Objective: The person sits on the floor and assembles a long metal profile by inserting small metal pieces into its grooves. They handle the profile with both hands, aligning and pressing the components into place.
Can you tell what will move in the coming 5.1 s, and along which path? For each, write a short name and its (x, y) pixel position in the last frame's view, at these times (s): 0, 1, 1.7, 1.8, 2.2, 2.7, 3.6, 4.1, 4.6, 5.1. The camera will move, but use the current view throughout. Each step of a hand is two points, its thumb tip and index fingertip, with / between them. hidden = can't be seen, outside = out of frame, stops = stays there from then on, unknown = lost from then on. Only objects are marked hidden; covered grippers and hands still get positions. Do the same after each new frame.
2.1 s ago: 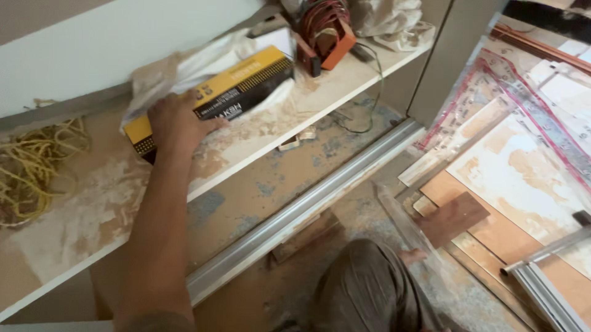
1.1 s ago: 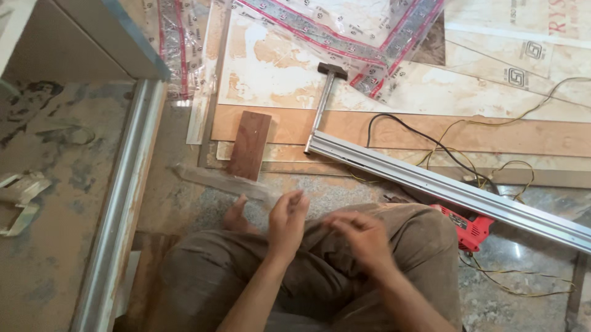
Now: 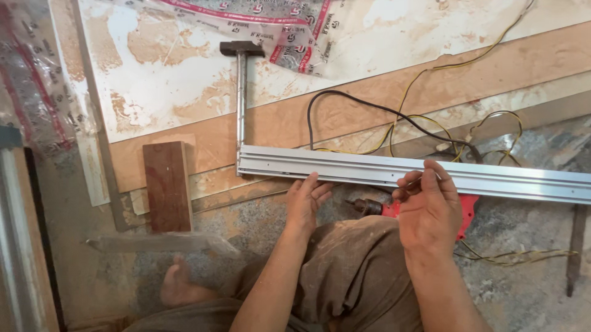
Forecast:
long silver aluminium profile: (462, 179) (444, 185) (440, 192) (437, 199) (422, 212) (420, 293) outside (434, 318) outside (440, 330)
small metal hex key: (416, 181) (452, 184) (452, 194) (450, 197) hidden hidden outside outside outside hidden
left hand: (314, 174)/(315, 173) (297, 169)/(302, 166) (299, 175)/(306, 174) (303, 180)/(309, 182) (297, 244)/(304, 246) outside outside outside outside outside
right hand: (433, 174)/(430, 165) (454, 188)/(450, 184) (454, 195)/(452, 193) (452, 195)/(449, 194) (439, 236)/(438, 236) outside outside outside outside outside

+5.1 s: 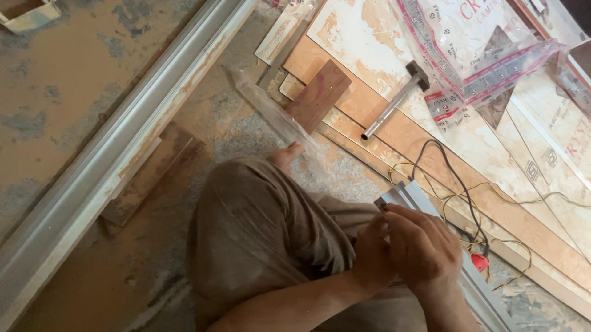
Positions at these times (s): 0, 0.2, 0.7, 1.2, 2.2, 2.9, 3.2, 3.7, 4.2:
long silver aluminium profile: (476, 290) (479, 290) (478, 294) (481, 296) (411, 200) (410, 202) (409, 203) (409, 204) (412, 207)
right hand: (390, 216)/(392, 216) (389, 221)/(390, 214) (390, 227)/(391, 207) (390, 227)/(394, 213) (398, 223)/(397, 207) (403, 239)/(398, 210) (400, 236)/(396, 221) (405, 238)/(390, 218) (399, 229)/(404, 226)

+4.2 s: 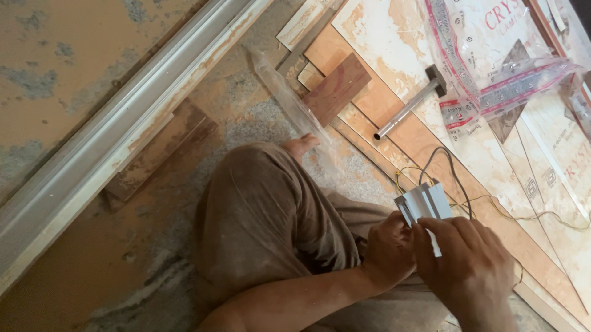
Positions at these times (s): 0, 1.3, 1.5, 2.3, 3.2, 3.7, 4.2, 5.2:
long silver aluminium profile: (428, 207) (487, 298) (432, 201) (491, 306) (482, 297) (475, 293) (479, 301) (476, 291)
left hand: (422, 228)/(416, 226) (431, 231)/(419, 223) (432, 229)/(423, 223) (424, 223)/(417, 226) (413, 234)/(401, 234) (370, 219)/(386, 224) (383, 228)/(381, 211) (383, 230)/(377, 228)
right hand: (419, 226)/(424, 223) (417, 216)/(424, 216) (417, 235)/(424, 207) (414, 218)/(427, 227) (425, 243)/(426, 212) (412, 210)/(426, 214) (433, 234)/(437, 212) (428, 216)/(444, 237)

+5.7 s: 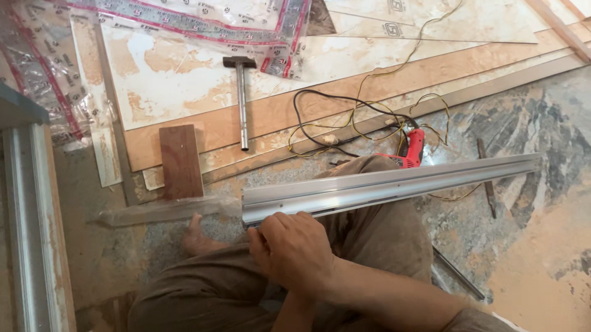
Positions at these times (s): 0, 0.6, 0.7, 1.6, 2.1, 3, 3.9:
long silver aluminium profile: (402, 184) (405, 195) (403, 198) (406, 183) (411, 188) (397, 182) (396, 182)
small metal hex key: hidden hidden hidden hidden hidden (418, 209) (403, 191)
left hand: (302, 220)/(290, 211) (295, 218)/(279, 213) (290, 222)/(274, 220) (278, 227)/(286, 228) (276, 227)/(279, 225) (341, 203)/(340, 198) (346, 205)/(349, 205)
right hand: (249, 233)/(268, 240) (271, 250)/(255, 237) (269, 251)/(255, 237) (250, 239)/(259, 236) (265, 236)/(266, 234) (413, 212)/(412, 207) (412, 198)/(409, 192)

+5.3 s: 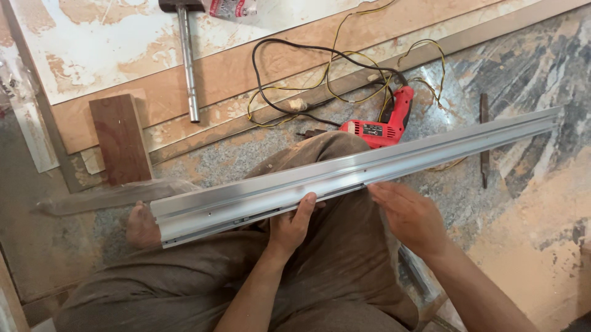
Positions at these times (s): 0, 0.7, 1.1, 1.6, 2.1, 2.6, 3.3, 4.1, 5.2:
small metal hex key: (369, 186) (378, 182) (393, 199) (391, 198) (393, 199) (384, 190) (380, 189) (378, 191) (378, 194)
right hand: (380, 200)/(372, 187) (379, 192)/(373, 182) (377, 198)/(376, 187) (378, 195)/(378, 186) (385, 200)/(387, 194) (384, 194)/(386, 191) (382, 189)/(385, 188) (383, 195)/(384, 197) (383, 201)/(387, 188)

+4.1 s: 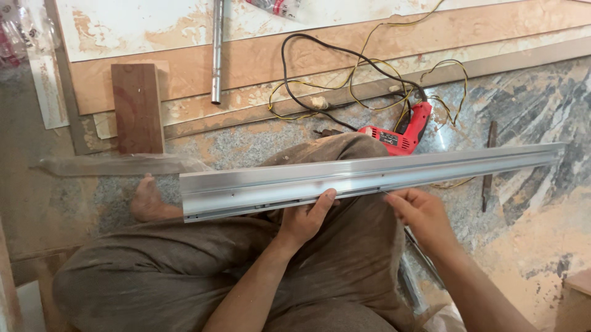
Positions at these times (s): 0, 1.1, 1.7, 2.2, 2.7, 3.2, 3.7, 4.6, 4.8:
right hand: (391, 197)/(392, 200) (394, 203)/(401, 190) (392, 196)/(397, 203) (395, 212)/(393, 195) (390, 186)/(399, 196) (403, 197)/(397, 185) (389, 198)/(397, 199) (391, 193)/(397, 198) (390, 194)/(398, 194)

